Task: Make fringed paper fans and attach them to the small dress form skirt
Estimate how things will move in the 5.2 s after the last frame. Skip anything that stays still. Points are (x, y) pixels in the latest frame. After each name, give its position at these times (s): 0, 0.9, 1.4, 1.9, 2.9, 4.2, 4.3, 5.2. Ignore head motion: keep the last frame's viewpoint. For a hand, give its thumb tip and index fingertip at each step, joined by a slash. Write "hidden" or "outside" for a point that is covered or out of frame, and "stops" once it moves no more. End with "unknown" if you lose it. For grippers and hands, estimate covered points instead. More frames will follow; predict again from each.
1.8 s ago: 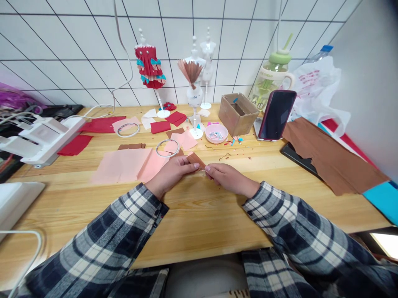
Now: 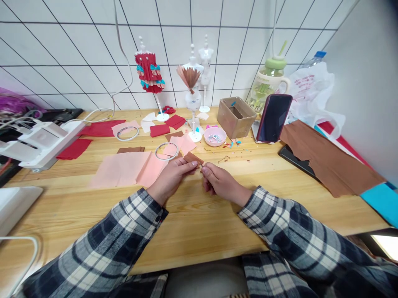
black and silver thread snips: (202, 167) (204, 169) (205, 172) (204, 173) (205, 170) (213, 165) (215, 163) (201, 168)
left hand: (200, 164)/(200, 165) (197, 163)/(196, 164) (200, 169)/(204, 169) (199, 170)/(202, 170) (198, 167)/(200, 166) (204, 170)/(199, 175) (202, 168)/(199, 171) (198, 163)/(197, 166)
right hand: (201, 168)/(203, 178) (205, 167)/(206, 179) (205, 169)/(207, 181) (203, 171)/(211, 181) (203, 169)/(213, 179) (203, 172)/(205, 172) (206, 163)/(207, 167) (200, 174)/(203, 178)

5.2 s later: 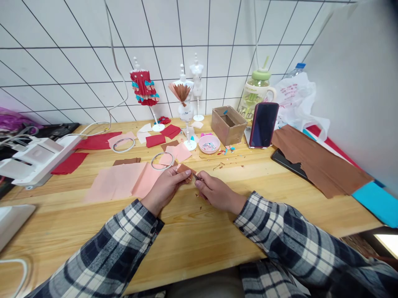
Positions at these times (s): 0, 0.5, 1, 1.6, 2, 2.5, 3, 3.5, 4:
black and silver thread snips: (197, 176) (197, 176) (200, 177) (197, 179) (198, 181) (199, 181) (198, 180) (209, 172) (210, 170)
left hand: (193, 172)/(192, 175) (193, 172)/(191, 175) (192, 173)/(192, 175) (194, 177)/(192, 183) (196, 178)/(193, 183) (196, 177)/(193, 183) (195, 176)/(192, 180) (194, 173)/(191, 178) (194, 172)/(190, 177)
right hand: (196, 183)/(199, 186) (197, 183)/(200, 186) (200, 174)/(204, 186) (198, 178)/(205, 188) (198, 179)/(208, 188) (197, 179)/(207, 189) (197, 179)/(208, 188) (194, 178)/(199, 177) (198, 176)/(201, 177)

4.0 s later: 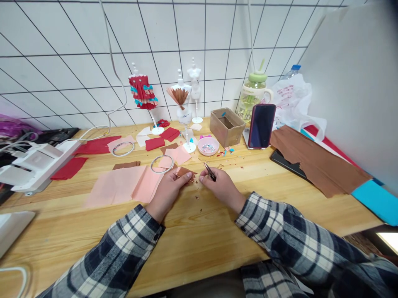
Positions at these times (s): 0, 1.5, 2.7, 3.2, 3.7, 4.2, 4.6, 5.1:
brown and pink paper strip: (185, 173) (183, 173) (181, 173) (187, 178) stops
black and silver thread snips: (210, 172) (195, 177) (200, 178) (198, 182) stops
left hand: (193, 175)/(190, 180) (190, 173)/(189, 176) (189, 175)/(188, 176) (195, 184)/(194, 188) (197, 186)/(194, 190) stops
right hand: (198, 179)/(201, 179) (196, 183)/(196, 187) (202, 173)/(205, 188) (199, 181)/(205, 191) (199, 182)/(207, 194) (199, 183)/(207, 194) stops

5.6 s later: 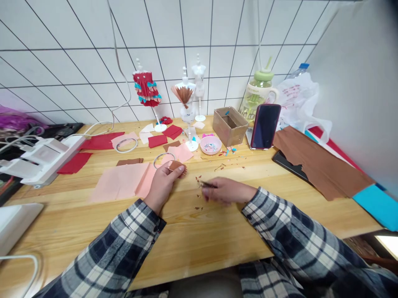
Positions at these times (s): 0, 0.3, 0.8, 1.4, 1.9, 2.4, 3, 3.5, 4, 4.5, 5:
brown and pink paper strip: (177, 166) (175, 165) (176, 166) (176, 168) (176, 166) (173, 178) (184, 180) (198, 180) (196, 188) (198, 183) (198, 180)
black and silver thread snips: (207, 185) (204, 180) (208, 169) (208, 165) (213, 163) (245, 180) stops
left hand: (184, 167)/(182, 172) (184, 167)/(180, 171) (183, 167)/(181, 172) (183, 168)/(182, 173) (183, 169)/(182, 173) (180, 177)/(182, 177) (190, 179)/(189, 186) (197, 187)/(196, 188) (190, 194)/(193, 193) (182, 186)/(186, 181) (179, 186)/(183, 184)
right hand: (198, 194)/(204, 202) (195, 187)/(195, 196) (207, 173)/(201, 173) (206, 175)/(201, 163) (212, 172)/(208, 166) (198, 227)/(185, 202) (194, 194)/(190, 175) (208, 177)/(203, 167) (200, 192)/(197, 176) (214, 174)/(205, 169) (216, 172)/(211, 166)

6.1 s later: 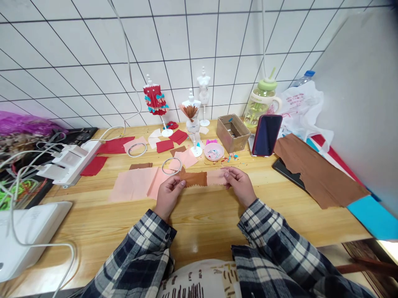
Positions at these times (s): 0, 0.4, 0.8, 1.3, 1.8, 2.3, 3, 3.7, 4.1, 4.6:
brown and pink paper strip: (205, 178) (209, 179) (213, 190) (206, 191) (206, 190) (206, 188) (187, 178) (194, 178) stops
black and silver thread snips: (243, 190) (243, 190) (243, 190) (243, 190) (243, 190) (243, 190) (207, 174) (202, 185) stops
left hand: (187, 182)/(184, 183) (193, 193)/(190, 170) (212, 202)/(218, 194) (206, 197)/(203, 200) (206, 201)/(206, 200) (206, 201)/(205, 203) (193, 178)/(193, 181) (198, 181)/(198, 184) stops
right hand: (224, 173)/(221, 170) (219, 180)/(214, 179) (215, 177)/(207, 177) (211, 173)/(208, 171) (214, 170)/(209, 168) (217, 168)/(210, 164) (210, 177)/(209, 177) (204, 186)/(207, 195) stops

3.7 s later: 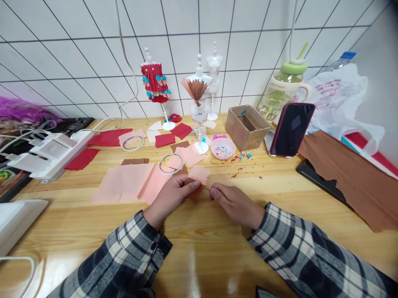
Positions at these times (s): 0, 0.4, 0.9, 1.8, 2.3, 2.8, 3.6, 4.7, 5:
brown and pink paper strip: (198, 180) (198, 180) (198, 183) (201, 190) (202, 190) (198, 184) (208, 181) (199, 179) (199, 179)
black and silver thread snips: (208, 189) (207, 190) (208, 190) (209, 196) (209, 198) (214, 194) (232, 173) (209, 192) (209, 191)
left hand: (203, 183)/(202, 188) (204, 184)/(202, 189) (204, 185)/(202, 190) (206, 192)/(202, 199) (206, 195)/(202, 202) (203, 184)/(199, 191) (207, 189)/(205, 199) (202, 183)/(202, 178) (204, 184)/(203, 177)
right hand: (210, 190)/(213, 201) (209, 193)/(213, 202) (209, 193)/(216, 203) (210, 197)/(216, 209) (209, 201)/(218, 210) (207, 199)/(214, 203) (219, 177)/(222, 179) (210, 190)/(213, 204) (210, 191)/(213, 204)

